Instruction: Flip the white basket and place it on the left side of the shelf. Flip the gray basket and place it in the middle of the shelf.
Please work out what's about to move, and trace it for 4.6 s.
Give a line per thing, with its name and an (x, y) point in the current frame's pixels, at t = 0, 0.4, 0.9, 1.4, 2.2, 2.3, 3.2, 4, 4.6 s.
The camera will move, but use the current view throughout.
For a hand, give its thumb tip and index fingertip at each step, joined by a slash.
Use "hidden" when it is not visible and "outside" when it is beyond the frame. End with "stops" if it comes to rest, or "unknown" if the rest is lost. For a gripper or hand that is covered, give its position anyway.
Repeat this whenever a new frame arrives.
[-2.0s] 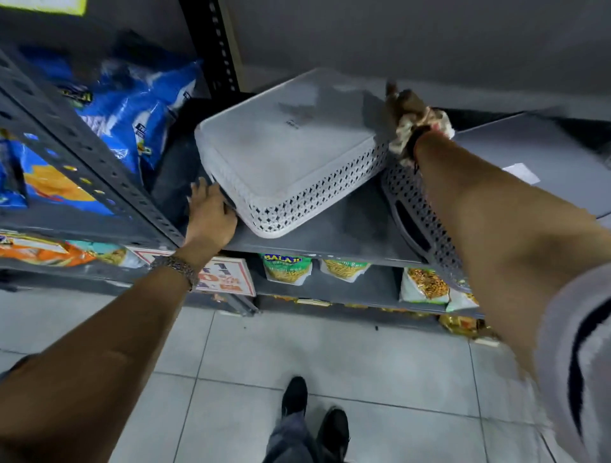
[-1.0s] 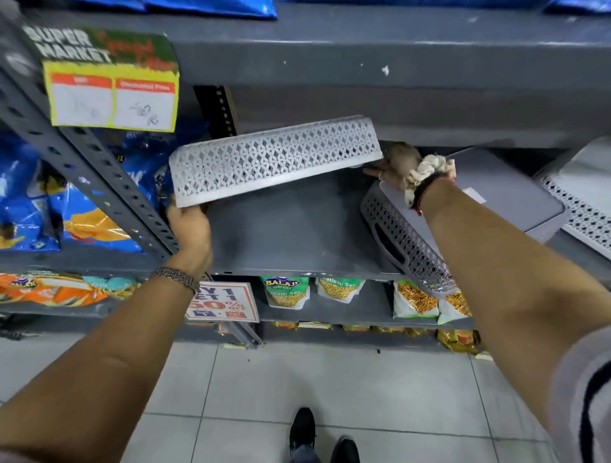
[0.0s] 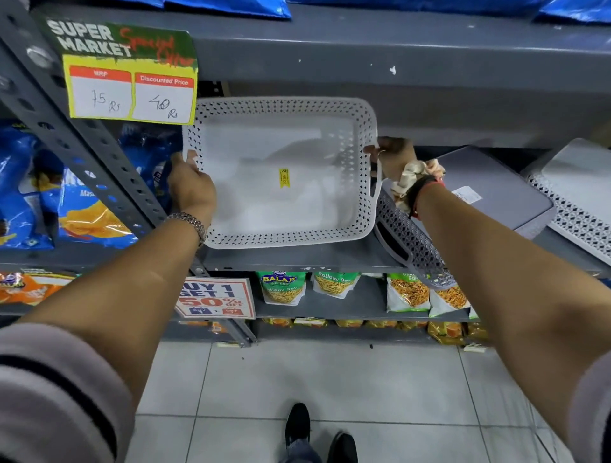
white perforated plastic basket: (282, 172) (289, 179) (290, 197) (291, 203) (307, 202) stops
gray perforated plastic basket: (468, 210) (468, 210) (468, 210) (468, 210) (468, 210) (467, 214) (493, 213) (499, 187) (465, 199)
left hand: (187, 167)/(187, 158) (203, 166)/(201, 159) (206, 172)/(204, 174) (212, 177)/(208, 160) (367, 194)/(377, 179) (385, 210)/(397, 195) (390, 269)/(390, 239) (404, 173)/(400, 160) (383, 184)/(393, 171)
right hand: (381, 156)/(366, 150) (380, 163)/(369, 159) (373, 177)/(370, 174) (385, 170)/(386, 163) (554, 181)/(542, 183) (546, 177)/(534, 186) (582, 210)/(589, 202) (590, 157)/(577, 150) (537, 185)/(531, 182)

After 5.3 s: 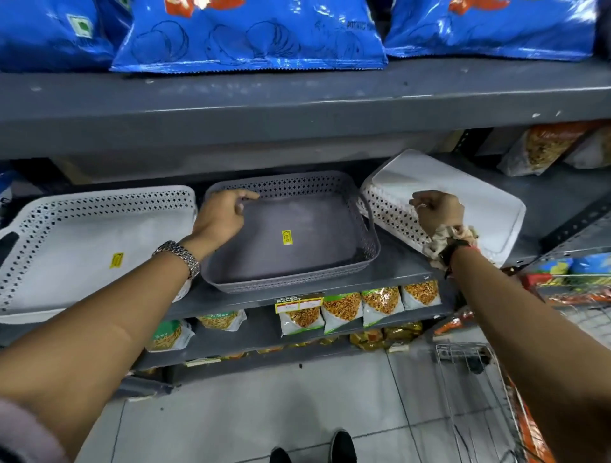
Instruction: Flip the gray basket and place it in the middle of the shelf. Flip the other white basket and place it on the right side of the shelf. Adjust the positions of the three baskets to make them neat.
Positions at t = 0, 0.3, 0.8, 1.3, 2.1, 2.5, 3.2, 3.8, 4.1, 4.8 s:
white perforated plastic basket: (444, 208) (444, 208) (431, 213) (426, 217) (473, 179) (453, 192) (430, 215) (429, 213) (439, 214) (439, 214)
left hand: (236, 205)/(257, 195) (339, 200)/(345, 186) (402, 173)/(378, 186) (400, 162)/(382, 168) (391, 159)/(401, 172) (402, 198)/(399, 167) (375, 210)/(369, 199) (340, 191)/(341, 166) (250, 212)/(248, 198) (212, 232)/(193, 222)
right hand: (427, 205)/(415, 196) (521, 239)/(509, 231) (513, 283)/(506, 253) (519, 271)/(505, 256) (590, 223)/(582, 193) (561, 202)/(556, 187) (509, 194)/(505, 193) (507, 182)/(508, 166) (455, 185)/(455, 171) (363, 215)/(369, 216)

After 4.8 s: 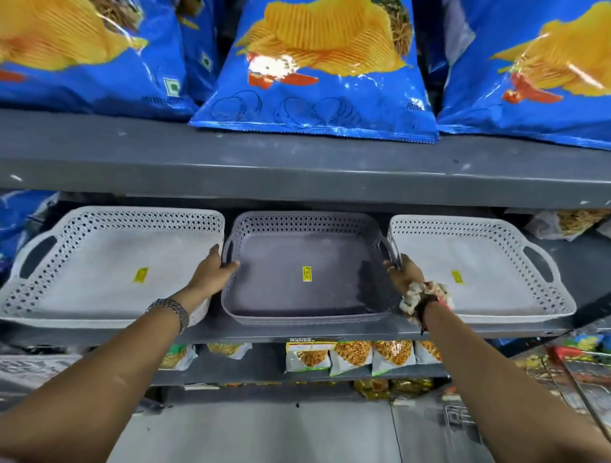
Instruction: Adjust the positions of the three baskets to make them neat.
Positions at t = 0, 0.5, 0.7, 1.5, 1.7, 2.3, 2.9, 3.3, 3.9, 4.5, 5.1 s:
left hand: (237, 260)/(220, 248) (233, 256)/(226, 243) (233, 253)/(227, 239) (231, 252)/(227, 240) (229, 256)/(226, 244) (227, 258)/(224, 248) (227, 261)/(226, 256) (225, 266)/(224, 256) stops
right hand: (387, 262)/(393, 264) (391, 260)/(389, 265) (394, 265)/(392, 268) (390, 263)/(391, 268) (390, 268)/(391, 273) (390, 270)/(392, 282) (390, 273)/(391, 284) (389, 271)/(391, 282) (388, 270)/(391, 282) (391, 280)/(391, 286) (391, 280)/(392, 286)

